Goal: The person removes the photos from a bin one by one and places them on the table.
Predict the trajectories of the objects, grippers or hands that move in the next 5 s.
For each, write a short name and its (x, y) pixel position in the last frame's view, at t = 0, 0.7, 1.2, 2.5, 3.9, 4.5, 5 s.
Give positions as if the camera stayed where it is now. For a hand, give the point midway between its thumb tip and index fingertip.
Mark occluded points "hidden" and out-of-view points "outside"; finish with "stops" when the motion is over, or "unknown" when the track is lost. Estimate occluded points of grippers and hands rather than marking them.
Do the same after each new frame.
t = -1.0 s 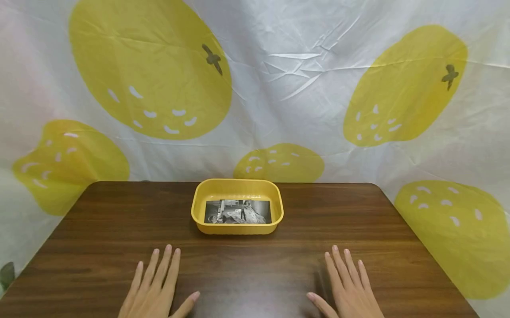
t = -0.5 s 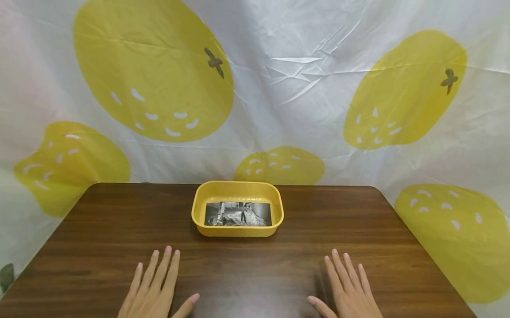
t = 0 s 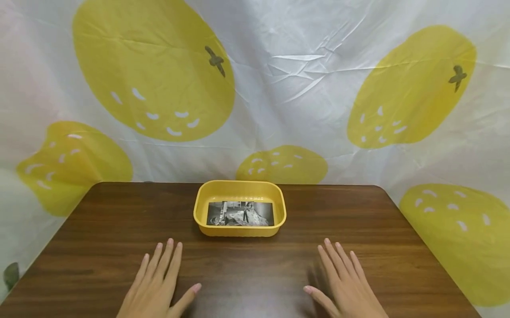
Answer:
black-and-white photo of a woman in a ruffled gown: (248, 215) (248, 215) (248, 215) (245, 213) (260, 202) (242, 277) (243, 284)
left hand: (198, 257) (198, 215) (204, 204) stops
right hand: (311, 259) (271, 212) (258, 208) (259, 207) (279, 187) (261, 249) (261, 257)

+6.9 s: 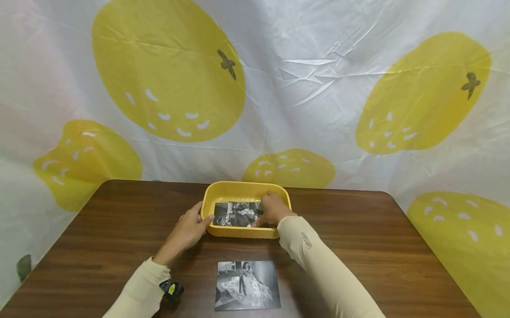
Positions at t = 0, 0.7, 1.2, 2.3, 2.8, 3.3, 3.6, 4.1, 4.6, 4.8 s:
black-and-white photo of a couple in dark clothes: (248, 215) (249, 213) (254, 211) (300, 241) (310, 270) (311, 278) stops
right hand: (261, 215) (263, 201) (269, 193) (315, 219) (324, 245) (325, 257) (325, 257) (321, 246) (291, 208) (276, 206)

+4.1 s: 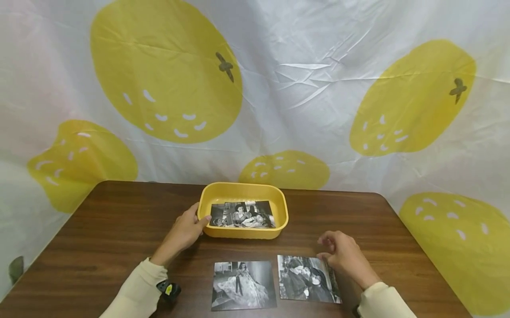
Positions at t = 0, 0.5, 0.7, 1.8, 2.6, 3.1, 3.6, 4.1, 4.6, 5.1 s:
black-and-white photo of a bedside scene: (250, 215) (250, 215) (250, 215) (245, 214) (248, 212) (250, 210) (272, 200) (322, 221) (361, 266) (366, 281)
right hand: (317, 246) (287, 209) (273, 206) (258, 214) (262, 199) (264, 194) (286, 187) (332, 205) (366, 243) (369, 260)

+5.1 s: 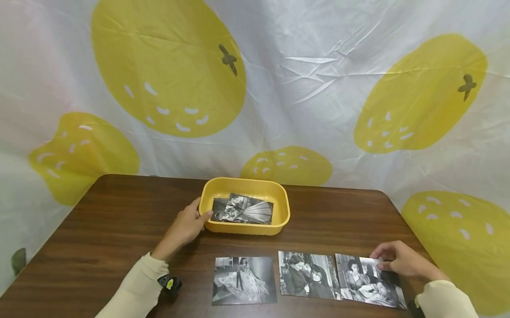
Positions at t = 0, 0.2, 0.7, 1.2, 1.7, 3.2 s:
right hand: (371, 258) (370, 259) (371, 254) (346, 221) (293, 191) (263, 197)

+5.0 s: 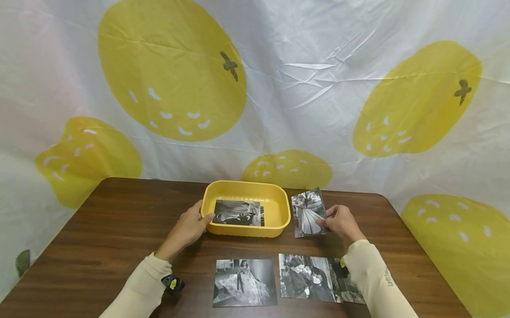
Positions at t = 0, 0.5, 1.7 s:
black-and-white photo of a woman in a wide skirt under trees: (309, 213) (309, 221) (301, 224)
right hand: (320, 216) (321, 226) (286, 190)

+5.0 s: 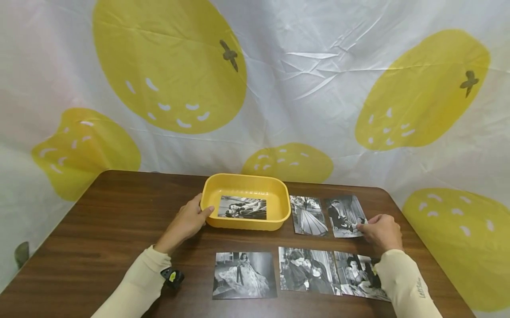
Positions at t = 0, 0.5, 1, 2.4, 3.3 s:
right hand: (360, 223) (359, 229) (355, 211) (258, 205) (268, 195)

